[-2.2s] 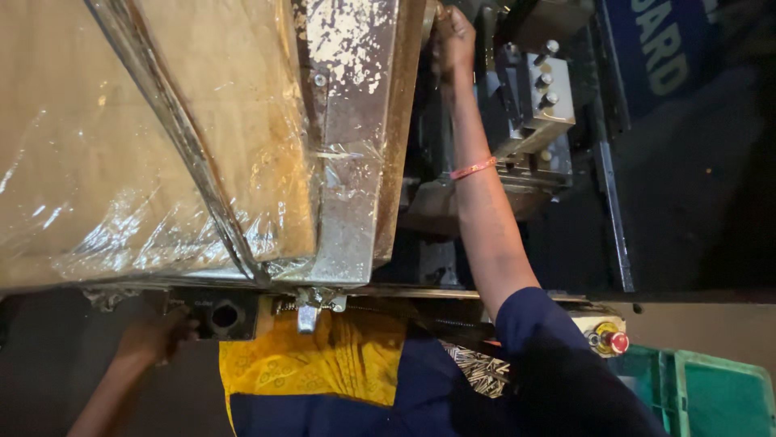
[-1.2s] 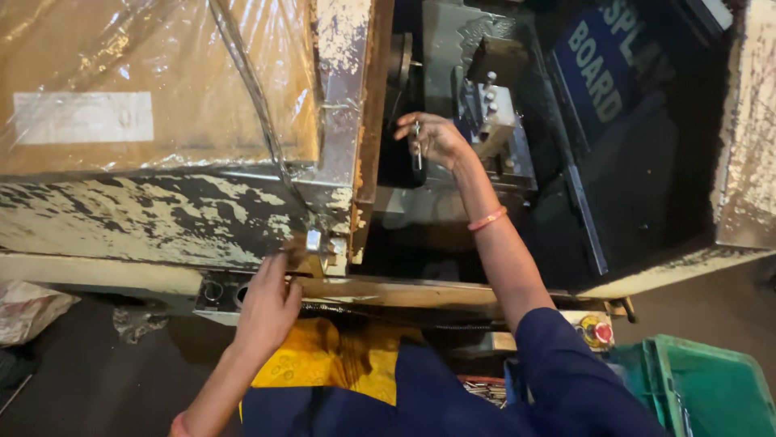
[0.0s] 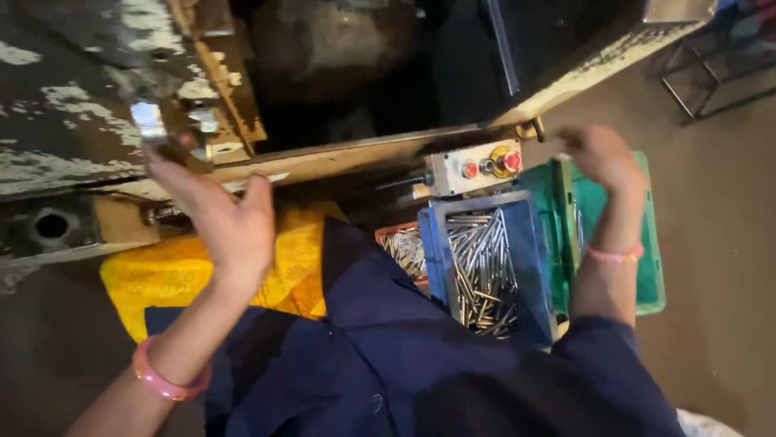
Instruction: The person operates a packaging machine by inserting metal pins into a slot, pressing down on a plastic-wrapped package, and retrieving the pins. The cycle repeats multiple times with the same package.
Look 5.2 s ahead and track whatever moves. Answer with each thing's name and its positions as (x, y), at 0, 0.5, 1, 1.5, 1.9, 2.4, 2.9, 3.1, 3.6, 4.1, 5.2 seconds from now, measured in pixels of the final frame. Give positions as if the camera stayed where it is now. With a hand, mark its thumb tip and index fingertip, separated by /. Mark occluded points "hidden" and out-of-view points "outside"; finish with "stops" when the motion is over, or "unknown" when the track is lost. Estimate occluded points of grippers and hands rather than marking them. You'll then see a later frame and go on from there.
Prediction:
sliding machine door with plastic-wrapped cardboard cover: (67, 73) (238, 75) (326, 70) outside stops
left hand: (255, 178)/(151, 144) (432, 189)/(395, 118) (508, 155)/(516, 96) (445, 70)/outside outside outside outside outside outside outside outside
right hand: (563, 153)/(554, 137) (504, 193)/(495, 177) (489, 180)/(498, 162) (547, 101)/(545, 77) outside outside outside outside outside outside outside

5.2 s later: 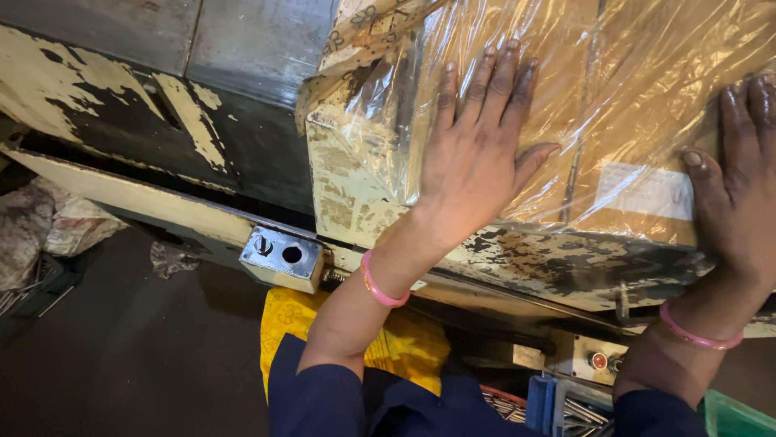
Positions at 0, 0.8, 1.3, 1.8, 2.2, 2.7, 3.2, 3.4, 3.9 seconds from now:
right hand: (690, 154)/(729, 92) (684, 151)/(730, 93) (680, 153)/(729, 92) (679, 154)/(726, 93) (681, 154)/(726, 94) (676, 153)/(724, 96) (678, 154)/(715, 95) stops

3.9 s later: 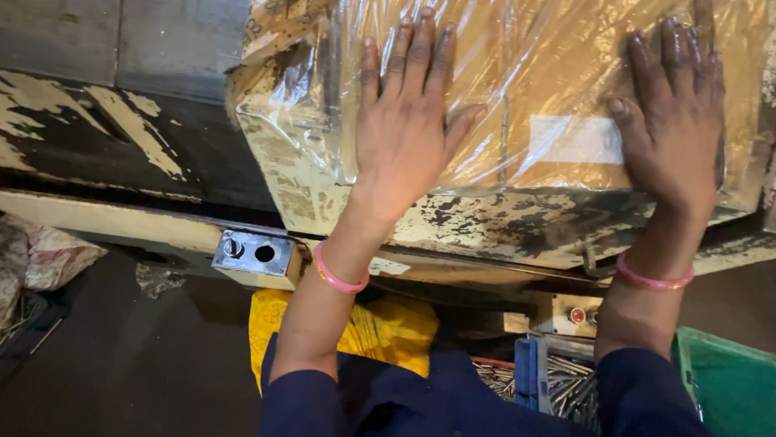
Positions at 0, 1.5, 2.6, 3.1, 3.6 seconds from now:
left hand: (479, 106)/(443, 29) (642, 323)/(631, 272) (635, 324)/(621, 283) (625, 320)/(613, 284) (674, 311)/(656, 288)
right hand: (611, 101)/(636, 36) outside/(582, 436) outside outside outside/(609, 422)

